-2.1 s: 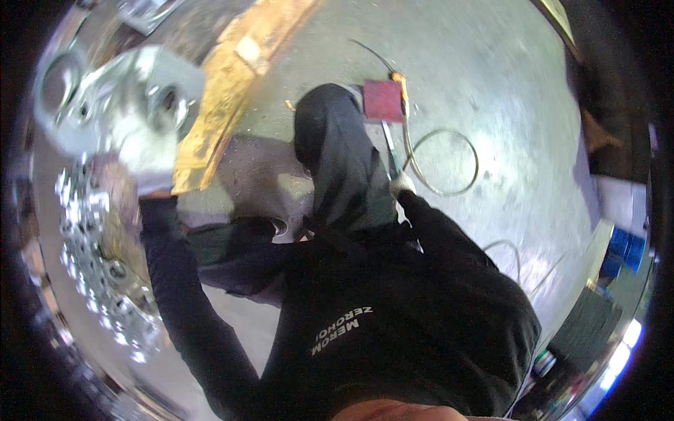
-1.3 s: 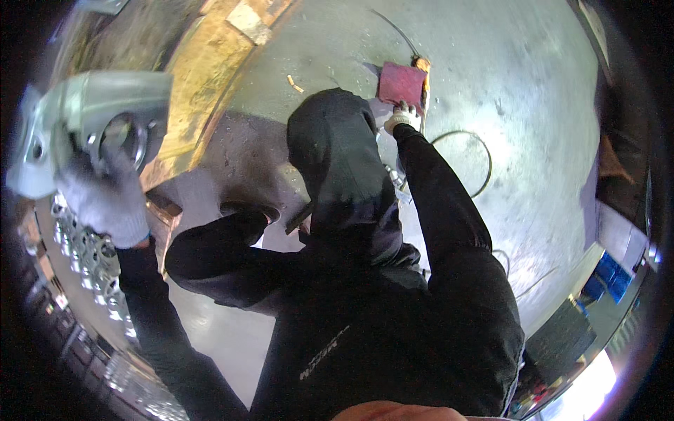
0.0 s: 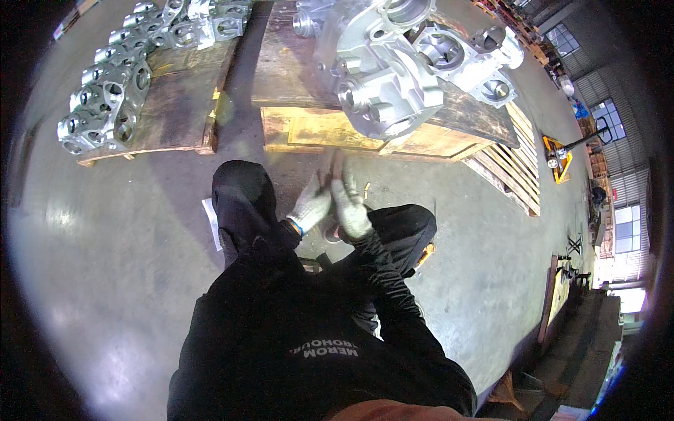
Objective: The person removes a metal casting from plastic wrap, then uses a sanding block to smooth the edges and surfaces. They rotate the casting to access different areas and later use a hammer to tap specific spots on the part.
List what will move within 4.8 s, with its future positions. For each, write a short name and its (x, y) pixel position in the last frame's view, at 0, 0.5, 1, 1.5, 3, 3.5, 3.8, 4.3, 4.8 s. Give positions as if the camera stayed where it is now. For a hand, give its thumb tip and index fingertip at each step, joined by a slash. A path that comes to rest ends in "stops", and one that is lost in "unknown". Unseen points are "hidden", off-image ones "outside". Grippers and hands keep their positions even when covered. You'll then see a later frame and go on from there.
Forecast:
silver metal casting: (377, 65) (377, 65) (370, 50) (363, 49) (375, 62) (370, 66) (372, 68) (368, 66) (367, 63)
maroon sanding pad: (335, 168) (404, 171) (401, 128) (389, 136) (462, 122) (400, 26) (398, 24) (409, 26) (401, 16)
left hand: (330, 185)/(330, 170) (340, 146)/(349, 142) (444, 96)/(435, 85) (429, 96)/(428, 86) (437, 19)/(443, 2) outside outside outside outside
right hand: (340, 181)/(342, 169) (391, 187)/(411, 160) (402, 155)/(394, 130) (382, 155)/(384, 133) (454, 137)/(460, 114) (401, 35)/(406, 27) (402, 33)/(399, 35) (425, 21)/(409, 19) (410, 12)/(399, 11)

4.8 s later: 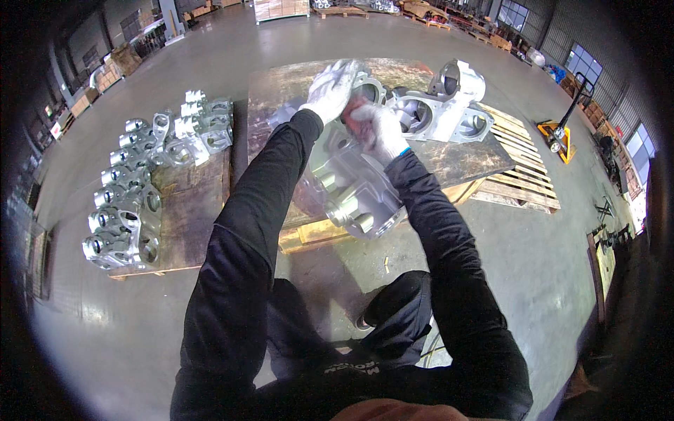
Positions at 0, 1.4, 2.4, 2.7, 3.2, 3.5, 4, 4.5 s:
silver metal casting: (345, 160) (339, 156) (326, 152) (319, 154) (325, 159) (339, 158) stops
maroon sanding pad: (355, 112) (394, 155) (307, 238) (299, 201) (310, 198) (281, 211) (295, 208) (315, 209)
left hand: (350, 78)/(351, 61) (331, 77)/(335, 59) (339, 76)/(339, 66) (300, 122)/(281, 97) (287, 189)/(285, 163) (293, 184)/(288, 155) (280, 161)/(278, 144) (286, 219)/(278, 208)
right hand: (361, 107)/(352, 109) (406, 166)/(403, 161) (307, 253)/(307, 227) (309, 219)/(300, 196) (319, 221)/(313, 207) (287, 228)/(284, 215) (291, 228)/(291, 214) (323, 215)/(317, 207)

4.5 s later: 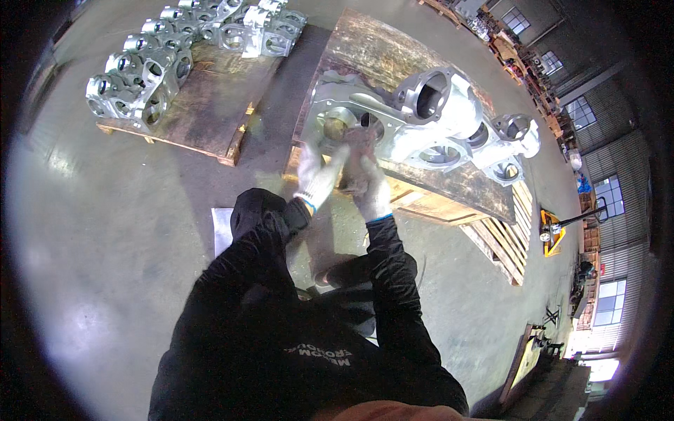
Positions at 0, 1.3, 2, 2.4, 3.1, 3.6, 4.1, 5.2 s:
silver metal casting: (402, 123) (400, 132) (420, 136) (420, 136) (421, 145) (416, 142) (415, 145) (386, 121)
maroon sanding pad: (358, 153) (473, 114) (378, 182) (439, 173) (430, 164) (428, 162) (421, 169) (436, 168)
left hand: (338, 144)/(334, 131) (338, 141)/(340, 136) (365, 186)/(372, 187) (440, 176)/(446, 165) (476, 143)/(461, 125) (474, 142)/(466, 128) (475, 146)/(463, 128) (438, 173)/(439, 170)
right hand: (364, 161)/(359, 151) (468, 111)/(472, 111) (376, 192)/(373, 188) (429, 195)/(437, 179) (428, 167)/(425, 167) (433, 170)/(429, 168) (413, 174)/(413, 171) (464, 147)/(470, 144)

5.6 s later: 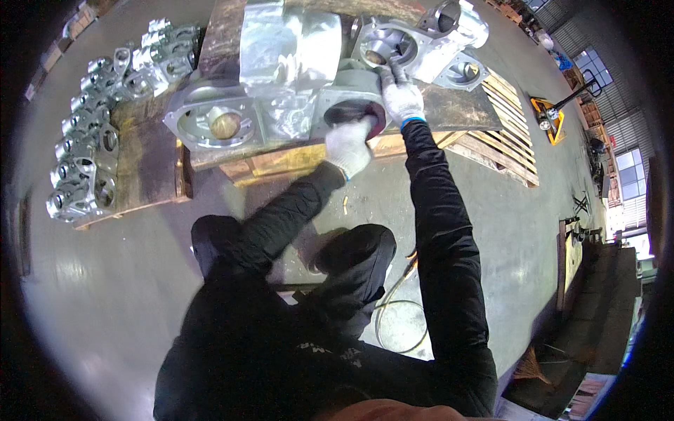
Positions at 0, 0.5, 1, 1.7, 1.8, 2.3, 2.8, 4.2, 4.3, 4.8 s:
silver metal casting: (286, 89) (296, 85) (295, 89) (289, 88) (280, 81) (263, 85) (255, 82) (270, 85) (272, 85) (264, 92)
maroon sanding pad: (358, 119) (365, 117) (369, 163) (394, 137) (387, 140) (325, 155) (315, 160) (331, 165) (329, 168) (250, 52)
left hand: (373, 134)/(374, 126) (365, 130)/(361, 104) (354, 174)/(331, 159) (255, 53)/(252, 27) (229, 46)/(227, 23) outside outside outside outside outside
right hand: (379, 76)/(384, 62) (387, 77)/(393, 65) (375, 173)/(363, 166) (387, 129)/(392, 124) (372, 144)/(384, 132) (346, 183)/(333, 161) (313, 182)/(305, 170) (336, 182)/(327, 160) (332, 195)/(331, 168) (289, 87)/(261, 58)

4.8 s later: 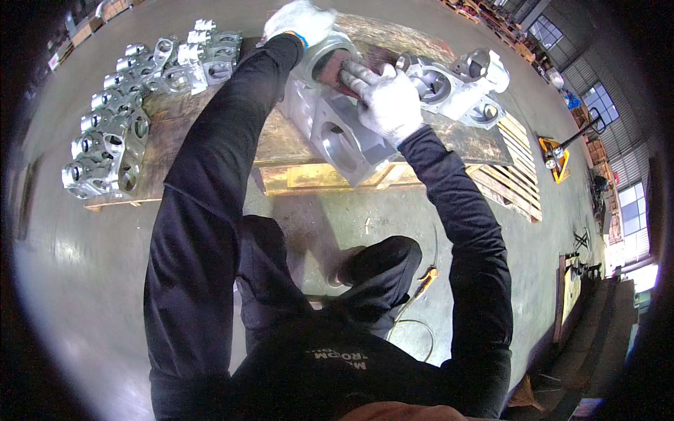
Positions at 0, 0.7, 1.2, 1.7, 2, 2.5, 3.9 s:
silver metal casting: (329, 107) (329, 106) (334, 102) (311, 109) stops
maroon sanding pad: (335, 71) (332, 70) (407, 103) (379, 119) (368, 152) (365, 136) (329, 55)
left hand: (331, 12)/(309, 12) (332, 11)/(310, 11) (329, 13)/(306, 8) (300, 14)/(298, 13) (294, 15)/(295, 13) (287, 12)/(291, 12) (286, 19)/(291, 17)
right hand: (362, 107)/(345, 78) (357, 98)/(341, 74) (409, 118)/(403, 105) (383, 135)/(376, 122) (374, 178)/(371, 160) (370, 146)/(363, 158) (336, 64)/(332, 62)

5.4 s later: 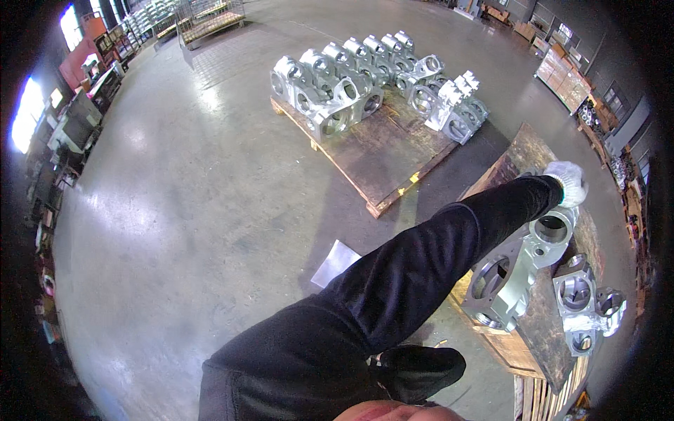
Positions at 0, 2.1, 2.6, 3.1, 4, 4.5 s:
silver metal casting: (521, 263) (511, 240) (492, 135) (430, 101) (426, 112) (428, 114)
left hand: (584, 189)/(573, 186) (452, 116)/(449, 122) (538, 124)/(522, 145) (441, 110)/(439, 112) (426, 104)/(425, 110) (427, 99)/(429, 104)
right hand: (476, 376)/(482, 377) (545, 269)/(520, 254) (530, 163)/(536, 173) (454, 106)/(452, 116) (430, 126)/(435, 133) (431, 127)/(431, 134)

